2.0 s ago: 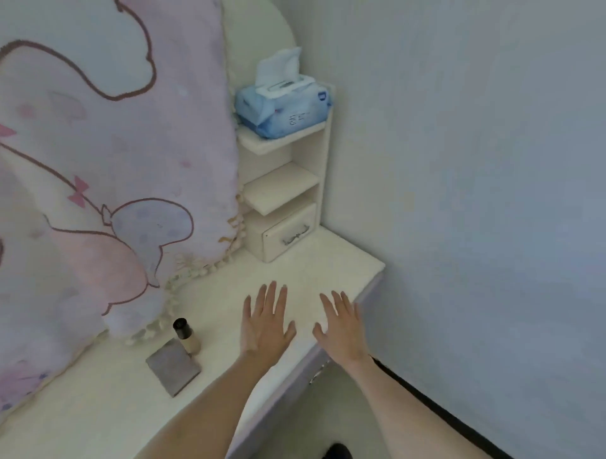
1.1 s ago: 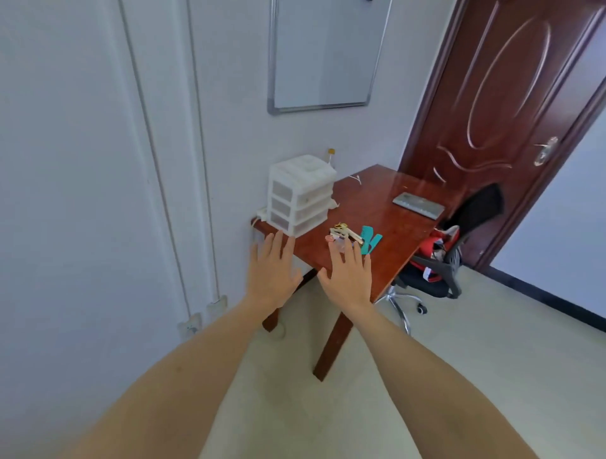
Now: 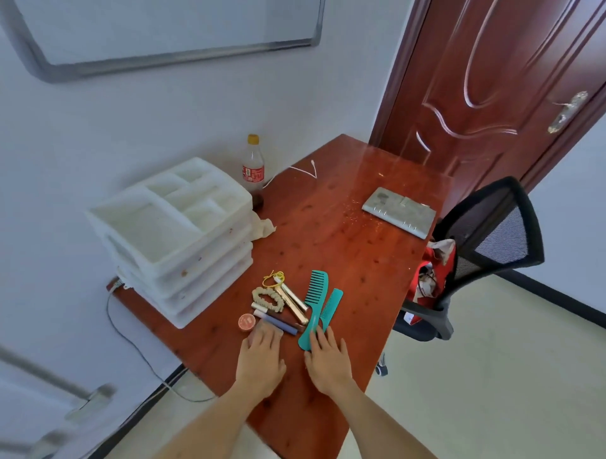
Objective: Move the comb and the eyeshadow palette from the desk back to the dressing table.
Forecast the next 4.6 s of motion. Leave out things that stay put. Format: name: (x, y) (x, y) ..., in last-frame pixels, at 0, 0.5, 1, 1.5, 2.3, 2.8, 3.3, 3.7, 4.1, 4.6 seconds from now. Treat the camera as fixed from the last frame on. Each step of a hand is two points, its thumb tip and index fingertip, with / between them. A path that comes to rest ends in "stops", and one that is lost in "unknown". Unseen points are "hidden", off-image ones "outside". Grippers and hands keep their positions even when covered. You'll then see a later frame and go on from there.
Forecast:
pair of teal combs: (320, 308) (320, 308) (320, 310) (314, 275) hidden hidden hidden hidden hidden hidden
small square eyeshadow palette: (267, 332) (280, 346) (276, 347) (261, 326) hidden hidden hidden hidden hidden hidden
left hand: (284, 353)/(279, 323) (290, 371)/(274, 338) (278, 353)/(262, 316) (272, 332)/(247, 298) unknown
right hand: (305, 345)/(312, 324) (319, 327)/(334, 305) (325, 325)/(336, 311) (317, 293)/(325, 293) unknown

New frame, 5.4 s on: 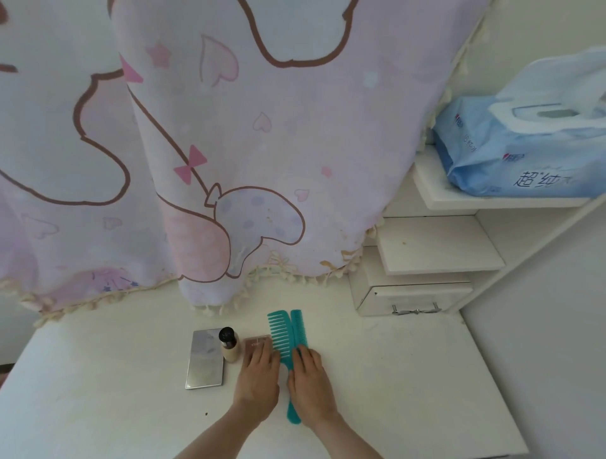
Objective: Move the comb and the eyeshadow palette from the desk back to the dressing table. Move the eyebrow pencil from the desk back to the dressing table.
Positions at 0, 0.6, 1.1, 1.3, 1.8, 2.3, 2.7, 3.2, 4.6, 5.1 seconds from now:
left hand: (264, 407)/(271, 371) (310, 366)/(313, 331) outside unknown
right hand: (289, 375)/(288, 367) (324, 415)/(339, 383) outside unknown

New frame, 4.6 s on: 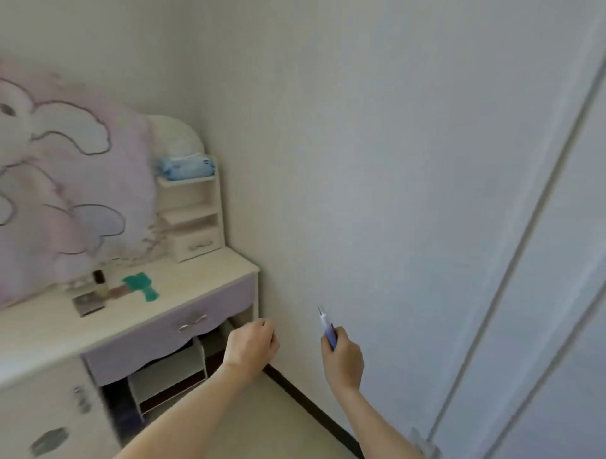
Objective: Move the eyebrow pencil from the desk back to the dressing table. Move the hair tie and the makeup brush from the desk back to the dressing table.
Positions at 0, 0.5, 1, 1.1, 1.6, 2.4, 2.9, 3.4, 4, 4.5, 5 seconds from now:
purple and dark eyebrow pencils: (328, 329) (126, 308) (142, 271) (149, 266) (166, 268) (165, 273) (158, 276) (167, 275) stops
left hand: (273, 342)/(267, 346) (52, 339)/(46, 349) (103, 301)/(101, 290) (115, 296)/(115, 284) (144, 274)/(147, 273) (156, 292)/(157, 282) (157, 281)/(158, 271) (162, 266)/(164, 256) (284, 279)/(292, 282) outside outside
right hand: (323, 335)/(326, 348) (122, 315)/(124, 323) (139, 275)/(145, 279) (146, 270)/(152, 274) (169, 271)/(170, 273) (171, 273)/(171, 277) (160, 275)/(165, 284) (177, 271)/(183, 275) (293, 299)/(307, 306) outside outside

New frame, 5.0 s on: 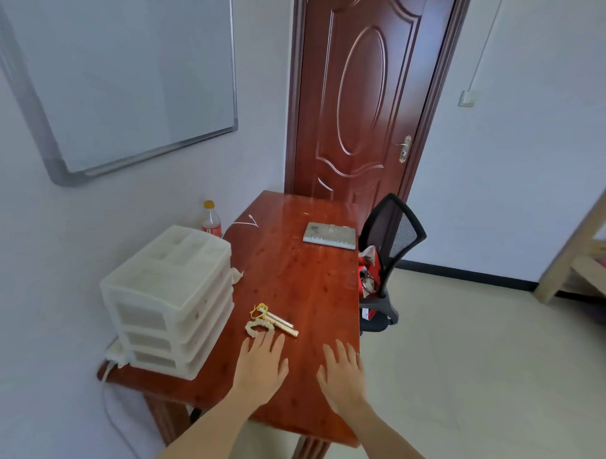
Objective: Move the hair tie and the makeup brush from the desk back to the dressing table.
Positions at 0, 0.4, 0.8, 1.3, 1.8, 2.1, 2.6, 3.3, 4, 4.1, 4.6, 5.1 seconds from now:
beige scrunchie and yellow hair tie: (259, 326) (259, 326) (266, 329) (262, 321) (224, 367) outside hidden hidden hidden hidden hidden hidden
gold and silver makeup brushes: (280, 324) (280, 324) (269, 315) (275, 310) (230, 341) (144, 448) hidden hidden hidden hidden hidden hidden
left hand: (282, 365)/(276, 355) (264, 355)/(265, 331) (259, 356)/(258, 328) (252, 345)/(255, 326) (218, 377)/(213, 370) outside unknown
right hand: (317, 382)/(323, 367) (291, 351)/(292, 332) (279, 348)/(275, 327) (288, 328)/(286, 316) (246, 366)/(244, 349) (148, 454)/(151, 438) unknown

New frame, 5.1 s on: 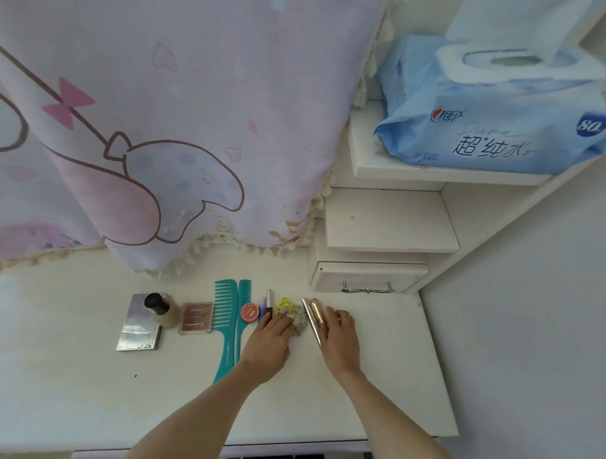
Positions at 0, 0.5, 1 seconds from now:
gold and silver makeup brushes: (314, 319) (303, 321) (303, 312)
left hand: (280, 357)/(291, 334) (274, 367)/(283, 337) (266, 344)/(272, 319)
right hand: (323, 325)/(326, 316) (306, 324)/(310, 317) (300, 332)/(305, 308)

